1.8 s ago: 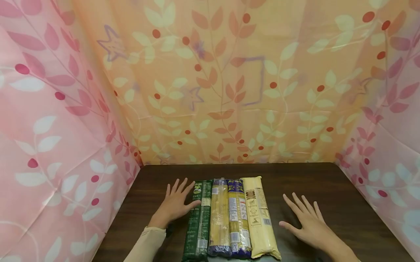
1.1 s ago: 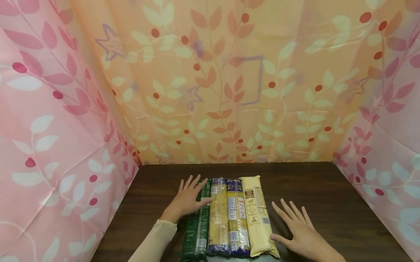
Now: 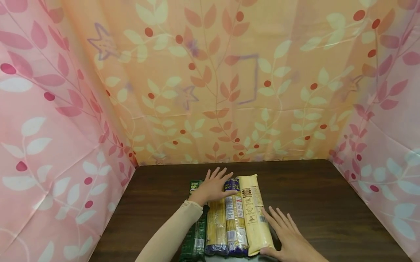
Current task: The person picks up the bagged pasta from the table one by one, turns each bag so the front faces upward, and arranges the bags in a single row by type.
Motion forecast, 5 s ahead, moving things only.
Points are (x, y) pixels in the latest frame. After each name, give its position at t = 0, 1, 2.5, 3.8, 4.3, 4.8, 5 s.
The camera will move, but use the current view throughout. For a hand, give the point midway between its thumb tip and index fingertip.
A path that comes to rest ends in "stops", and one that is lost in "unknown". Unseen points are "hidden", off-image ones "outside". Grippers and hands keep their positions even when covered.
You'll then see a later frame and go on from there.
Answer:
pale yellow pasta bag: (254, 213) (254, 213) (255, 213) (253, 205) (253, 203) stops
left hand: (235, 183) (249, 181) (252, 182) (245, 169) (239, 167) stops

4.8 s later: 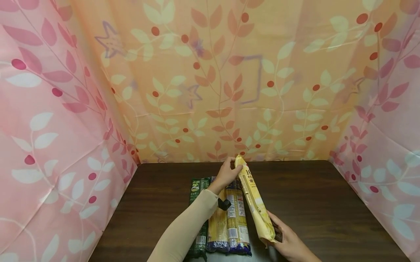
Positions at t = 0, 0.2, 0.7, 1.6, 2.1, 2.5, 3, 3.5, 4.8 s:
pale yellow pasta bag: (254, 200) (254, 200) (254, 201) (263, 203) (268, 204) (271, 205) stops
left hand: (241, 164) (241, 164) (243, 163) (251, 168) (256, 171) (258, 173) (259, 174) (259, 175) (239, 183)
right hand: (264, 223) (264, 223) (267, 223) (274, 225) (277, 226) (279, 225) (280, 224) (281, 222) (251, 231)

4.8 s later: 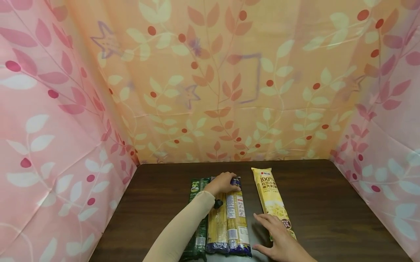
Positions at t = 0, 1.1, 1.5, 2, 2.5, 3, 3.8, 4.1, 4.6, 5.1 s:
pasta bag with ornate blue ends: (237, 216) (237, 216) (237, 215) (241, 215) (243, 210) (243, 206) (246, 198) (246, 200) (249, 204) (250, 205)
left hand: (238, 183) (239, 185) (240, 184) (240, 179) (242, 175) (238, 175) (235, 166) (235, 165) (240, 168) (241, 173)
right hand: (251, 232) (241, 241) (240, 241) (245, 234) (245, 230) (247, 227) (254, 217) (253, 221) stops

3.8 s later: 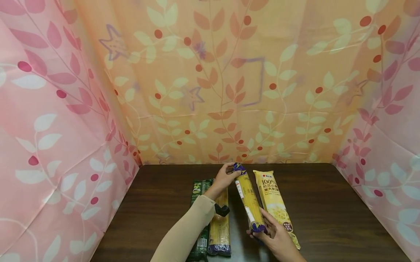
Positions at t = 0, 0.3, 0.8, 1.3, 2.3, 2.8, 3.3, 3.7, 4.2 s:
pasta bag with ornate blue ends: (248, 199) (249, 202) (251, 206) stops
left hand: (237, 168) (238, 167) (242, 169) (244, 175) (241, 177) (226, 180) (224, 185) (225, 187) (225, 188)
right hand: (256, 219) (255, 223) (255, 224) (254, 225) (253, 228) (249, 227) (231, 236) (224, 239) (223, 241)

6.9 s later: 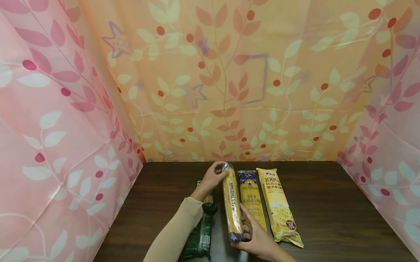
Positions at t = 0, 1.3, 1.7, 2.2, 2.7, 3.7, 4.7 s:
left hand: (227, 167) (226, 172) (225, 174) (225, 176) (226, 176) (223, 177) (209, 183)
right hand: (236, 222) (232, 223) (229, 223) (229, 222) (228, 222) (226, 223) (210, 237)

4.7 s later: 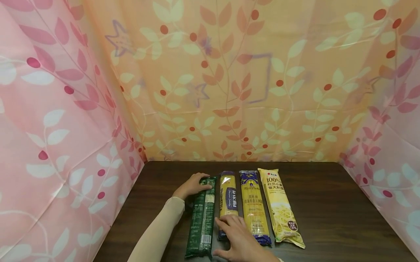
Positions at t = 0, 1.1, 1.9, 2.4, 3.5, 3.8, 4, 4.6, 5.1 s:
dark green pasta bag: (203, 216) (203, 216) (203, 218) (206, 215) (213, 204) (214, 203) (215, 203) (216, 197) (218, 198)
left hand: (210, 182) (209, 185) (209, 183) (211, 178) (207, 168) (208, 167) stops
right hand: (212, 237) (206, 243) (205, 243) (206, 237) (216, 222) (219, 222) (219, 224) (222, 218) (221, 214)

